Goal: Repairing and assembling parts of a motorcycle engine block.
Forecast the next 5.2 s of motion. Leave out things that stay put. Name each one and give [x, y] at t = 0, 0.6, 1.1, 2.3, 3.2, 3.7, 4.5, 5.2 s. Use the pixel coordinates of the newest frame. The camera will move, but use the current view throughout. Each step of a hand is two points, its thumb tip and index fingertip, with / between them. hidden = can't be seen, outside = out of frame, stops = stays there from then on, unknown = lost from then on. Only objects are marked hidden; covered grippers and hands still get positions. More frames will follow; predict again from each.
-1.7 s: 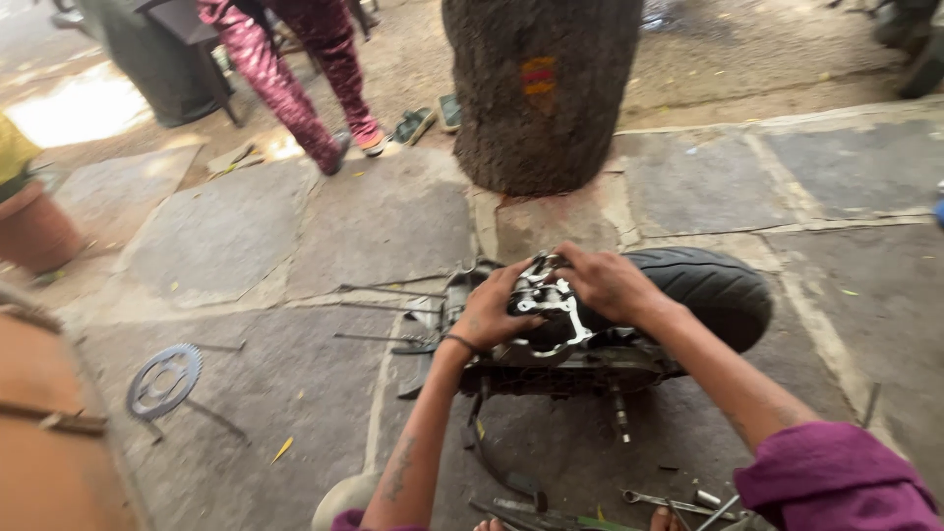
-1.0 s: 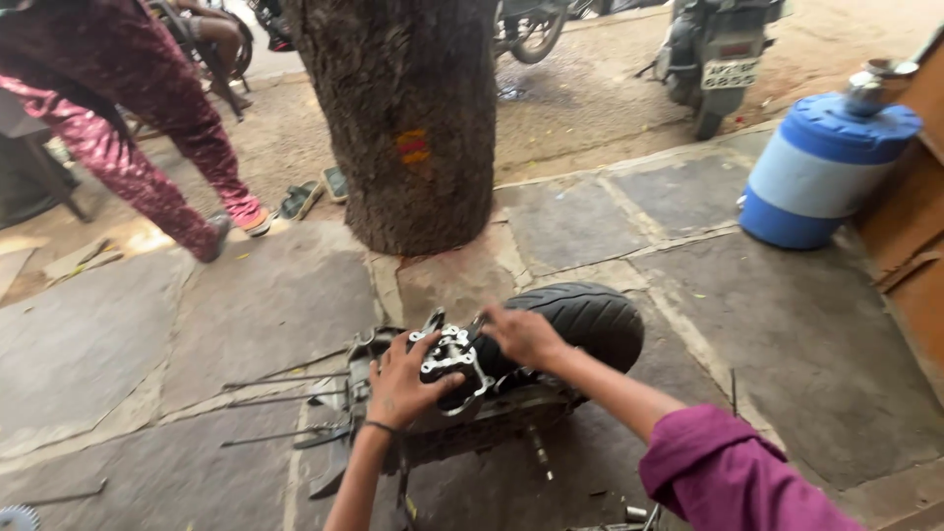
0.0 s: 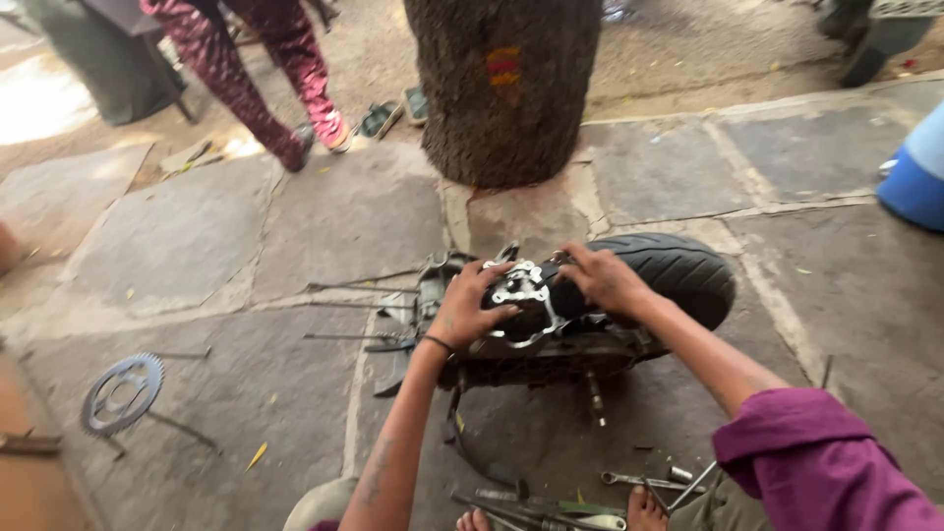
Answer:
small open-end spanner: hidden [557, 266] [562, 272] hidden [556, 223] [515, 265] [528, 250] [529, 244]
left hand: [514, 313]/[511, 264] [508, 327]/[504, 264] [517, 322]/[493, 260] [480, 293]/[480, 282] [474, 293]/[477, 281] [476, 295]/[478, 280] [479, 288]/[477, 270] [485, 289]/[487, 280]
right hand: [563, 270]/[560, 256] [556, 273]/[555, 260] [558, 278]/[553, 266] [544, 296]/[540, 274] [577, 199]/[586, 183] [535, 242]/[539, 233] [541, 254]/[548, 250] [528, 267]/[520, 271]

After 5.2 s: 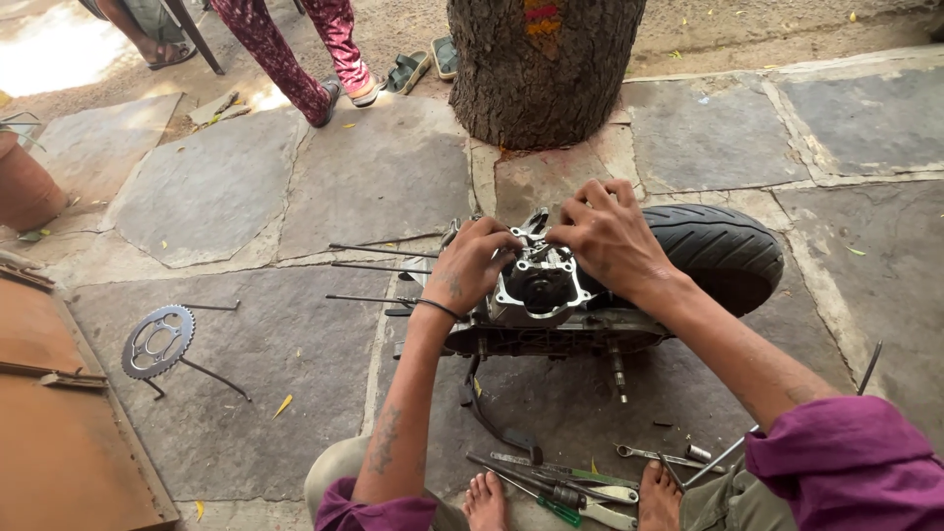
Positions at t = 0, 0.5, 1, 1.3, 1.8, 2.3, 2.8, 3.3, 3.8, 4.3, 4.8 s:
silver engine cylinder head: [540, 280] [543, 273] [541, 277] [538, 280] [539, 279] [550, 278] [539, 275] [539, 270] [540, 252] [537, 268] [552, 258]
small open-end spanner: [565, 209] [568, 204] [553, 203] [533, 212] [564, 229] [550, 216] hidden hidden hidden hidden hidden
left hand: [514, 255]/[517, 246] [520, 288]/[516, 242] [521, 288]/[514, 253] [525, 288]/[518, 259] [523, 284]/[517, 264] [519, 282]/[519, 260] [472, 240]/[461, 251] [531, 258]/[485, 253] [548, 257]/[503, 222] [529, 266]/[493, 236] [498, 256]/[484, 237]
right hand: [562, 234]/[553, 238] [575, 203]/[570, 198] [552, 212]/[553, 203] [535, 227]/[534, 196] [570, 219]/[582, 200] [558, 223]/[549, 209] [581, 248]/[597, 245] [562, 294]/[573, 293] [570, 281]/[573, 269] [582, 277]/[606, 270] [786, 412]/[781, 402]

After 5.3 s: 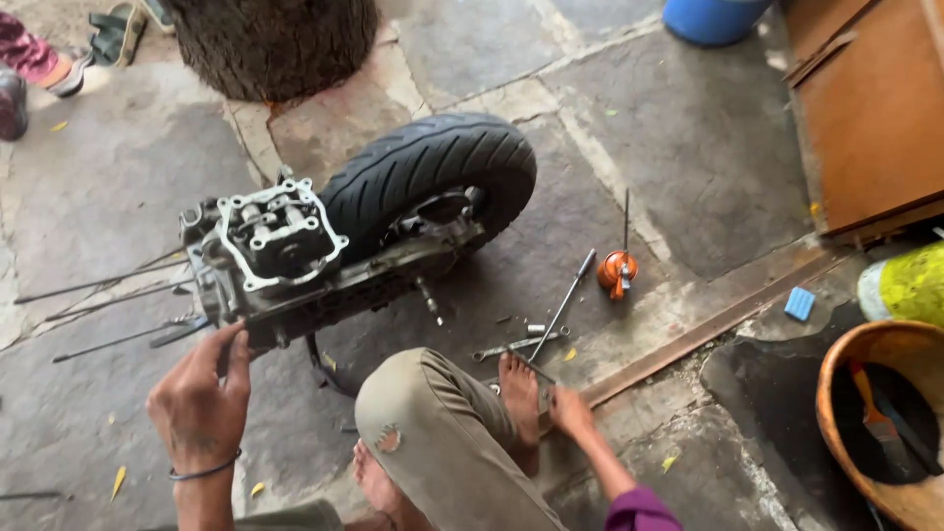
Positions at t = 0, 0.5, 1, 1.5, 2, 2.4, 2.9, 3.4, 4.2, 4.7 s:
silver engine cylinder head: [279, 236] [279, 236] [279, 236] [267, 275] [294, 257] [298, 254] [296, 252] [294, 257] [283, 260] [276, 250]
T-handle socket wrench: [562, 308] [563, 313] [572, 295] [240, 80] [78, 122] [62, 87] [65, 119] [41, 124] [45, 145] [64, 50]
left hand: [243, 337]/[235, 327] [234, 353]/[225, 343] [178, 351]/[171, 336] [251, 246]/[228, 211] [254, 236]/[234, 217] [256, 224]/[227, 208] [246, 238]/[228, 212] [247, 241]/[230, 224] [246, 238]/[217, 212] [233, 205]/[213, 169]
right hand: [553, 399]/[549, 393] [536, 382]/[534, 357] [602, 249]/[607, 247] outside outside [93, 103]/[69, 29] [115, 154]/[70, 127] [91, 155]/[46, 133] [93, 172]/[56, 148] [90, 79]/[77, 75]

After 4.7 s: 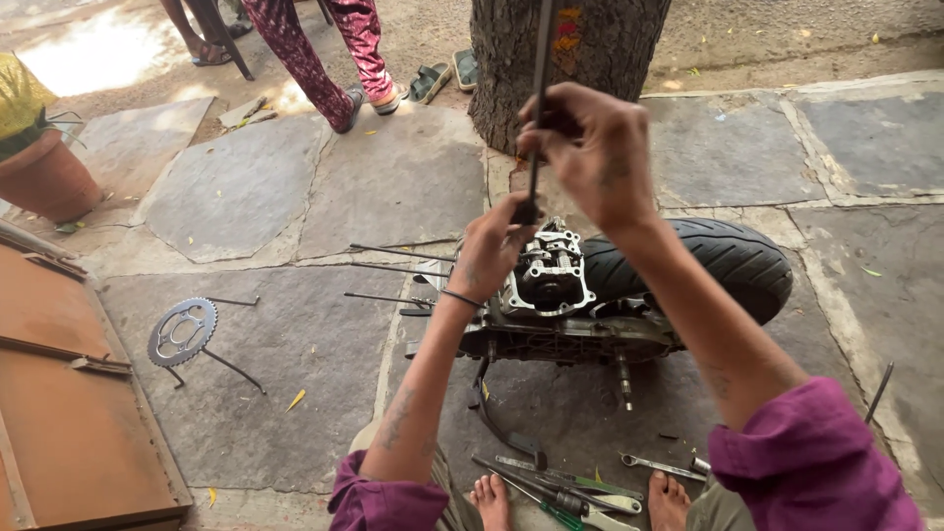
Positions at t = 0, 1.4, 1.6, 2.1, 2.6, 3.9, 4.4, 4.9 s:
T-handle socket wrench: [538, 103] [689, 148] [696, 155] [705, 159] [701, 152] [713, 161] [688, 206] [668, 216]
left hand: [535, 228]/[537, 198] [587, 265]/[599, 238] [588, 268]/[597, 238] [583, 272]/[592, 246] [582, 264]/[592, 238] [558, 238]/[578, 218] [538, 307]/[547, 254] [535, 280]/[557, 260]
right hand: [534, 123]/[529, 119] [645, 176]/[652, 169] [655, 180]/[665, 170] [668, 178]/[668, 161] [669, 161]/[671, 150] [697, 160]/[697, 148] [655, 210]/[659, 209] [625, 241]/[629, 233]

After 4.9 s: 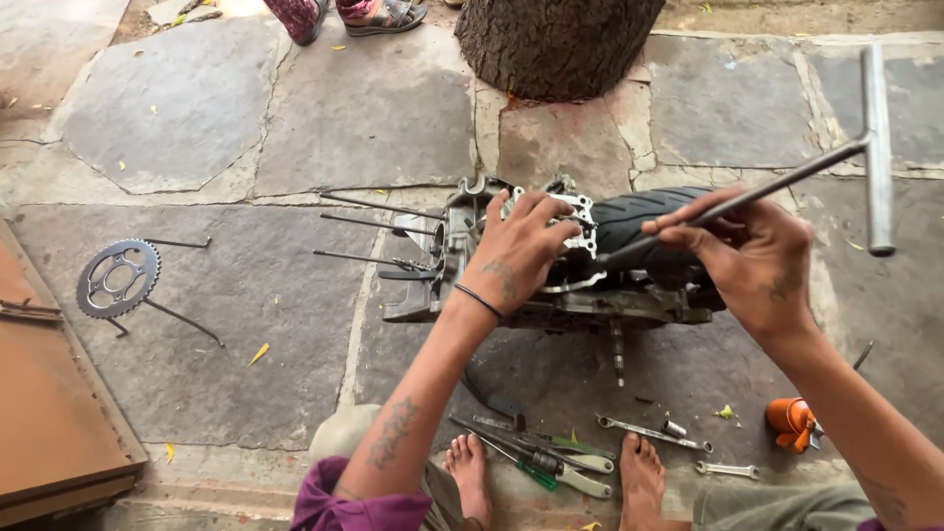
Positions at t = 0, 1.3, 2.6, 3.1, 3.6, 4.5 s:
T-handle socket wrench: [733, 204] [723, 205] [704, 247] [691, 243] [666, 247] [668, 231]
left hand: [549, 255]/[577, 234] [592, 279]/[614, 261] [597, 285]/[613, 265] [599, 278]/[614, 266] [587, 282]/[605, 264] [552, 238]/[563, 222]
right hand: [673, 227]/[679, 219] [659, 221]/[655, 198] [658, 243]/[658, 240] [653, 246]/[652, 234] [656, 235]/[650, 228] [690, 207]/[676, 220]

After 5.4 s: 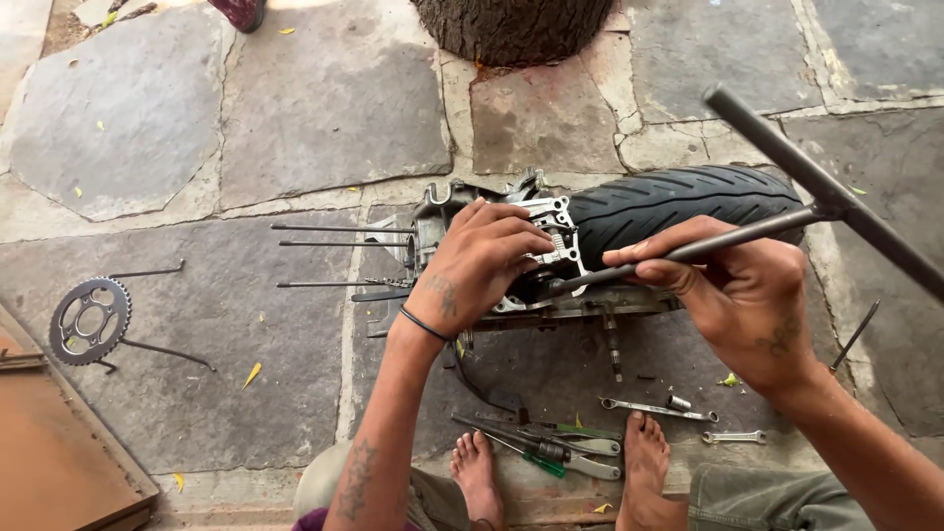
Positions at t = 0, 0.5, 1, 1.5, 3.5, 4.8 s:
silver engine cylinder head: [534, 251] [536, 252] [543, 256] [540, 261] [551, 258] [547, 258]
T-handle socket wrench: [693, 249] [706, 261] [686, 246] [657, 248] hidden [693, 401]
left hand: [533, 265]/[551, 245] [551, 294]/[573, 268] [546, 304]/[554, 286] [537, 303]/[548, 277] [508, 252]/[509, 243] [503, 249]/[498, 240]
right hand: [643, 263]/[639, 255] [664, 263]/[646, 261] [629, 263]/[623, 245] [615, 254]/[613, 210] outside [638, 376]/[638, 366]

